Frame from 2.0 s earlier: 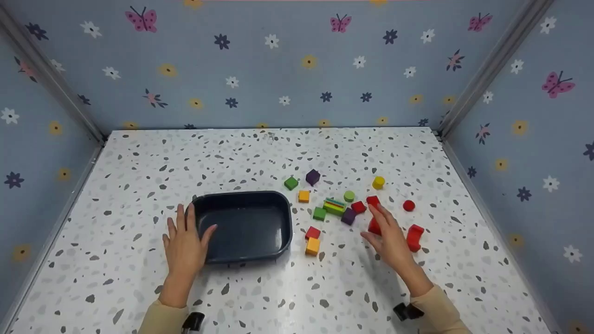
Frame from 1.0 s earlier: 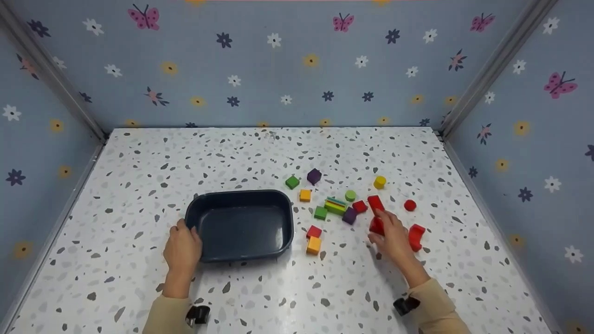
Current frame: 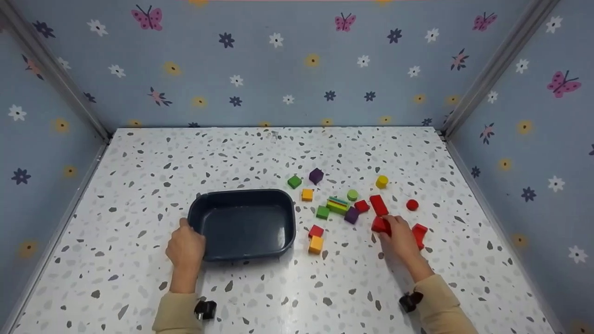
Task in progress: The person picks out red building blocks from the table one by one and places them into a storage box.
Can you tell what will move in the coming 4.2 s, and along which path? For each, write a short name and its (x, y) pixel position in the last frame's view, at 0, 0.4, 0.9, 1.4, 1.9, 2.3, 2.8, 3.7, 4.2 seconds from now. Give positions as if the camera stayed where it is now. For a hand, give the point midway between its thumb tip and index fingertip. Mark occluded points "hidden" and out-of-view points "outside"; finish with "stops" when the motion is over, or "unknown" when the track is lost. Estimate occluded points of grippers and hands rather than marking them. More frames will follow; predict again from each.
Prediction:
red arch block: (381, 225) (382, 225) (376, 223) (360, 225) (337, 224) (320, 223) (300, 225) (269, 232) (261, 237)
right hand: (374, 220) (374, 220) (369, 219) (351, 222) (328, 220) (312, 219) (291, 220) (261, 228) (253, 232)

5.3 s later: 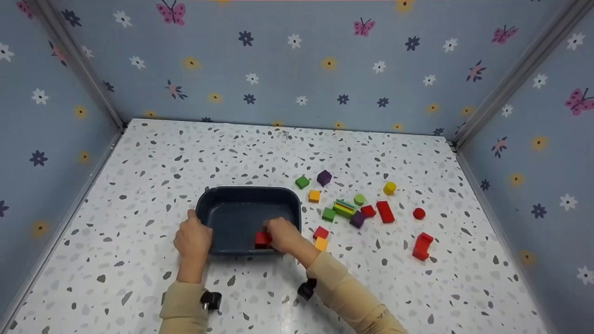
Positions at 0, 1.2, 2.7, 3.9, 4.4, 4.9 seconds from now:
right hand: (262, 233) (262, 228) (312, 222) (313, 229) stops

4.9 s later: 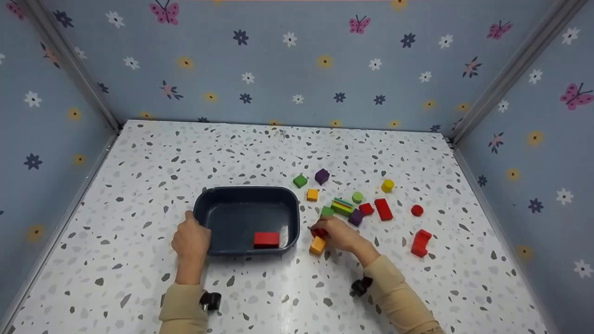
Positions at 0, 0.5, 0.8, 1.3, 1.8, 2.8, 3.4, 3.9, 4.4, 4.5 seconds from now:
small red cube: (319, 232) (318, 229) (315, 227) (307, 224) (294, 223) (276, 220) (272, 222) stops
right hand: (310, 230) (308, 226) (304, 225) (295, 220) (282, 218) (264, 215) (262, 217) (265, 219) stops

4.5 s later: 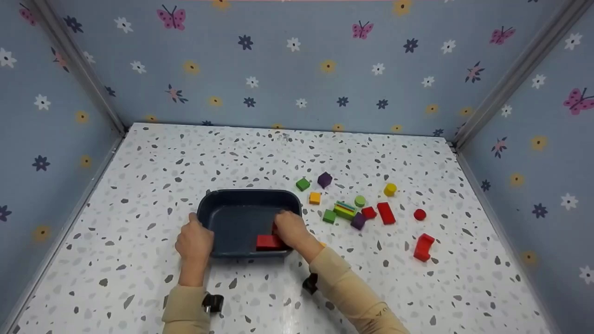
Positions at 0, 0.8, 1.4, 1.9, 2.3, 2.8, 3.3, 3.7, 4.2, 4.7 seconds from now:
right hand: (271, 223) (274, 221) (270, 221) (273, 214) (286, 211) (307, 210) (330, 209) (355, 209) (378, 211) (384, 212)

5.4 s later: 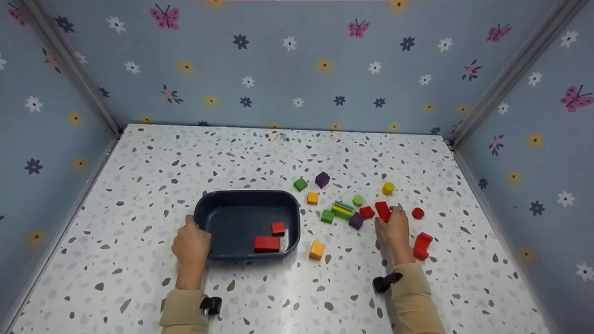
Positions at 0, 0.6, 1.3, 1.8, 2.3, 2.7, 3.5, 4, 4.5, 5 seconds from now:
red rectangular block: (383, 212) (383, 211) (383, 206) (372, 197) (352, 193) (336, 191) (297, 197) (277, 203) (264, 210) (254, 217)
right hand: (378, 208) (379, 209) (378, 204) (366, 197) (347, 191) (331, 189) (293, 196) (273, 200) (260, 207) (252, 214)

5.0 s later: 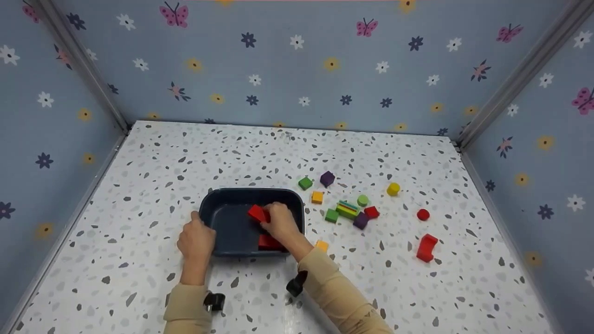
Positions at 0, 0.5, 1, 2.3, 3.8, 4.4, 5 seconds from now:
right hand: (256, 212) (253, 219) (254, 224) (261, 209) (334, 214) (358, 208) (365, 210)

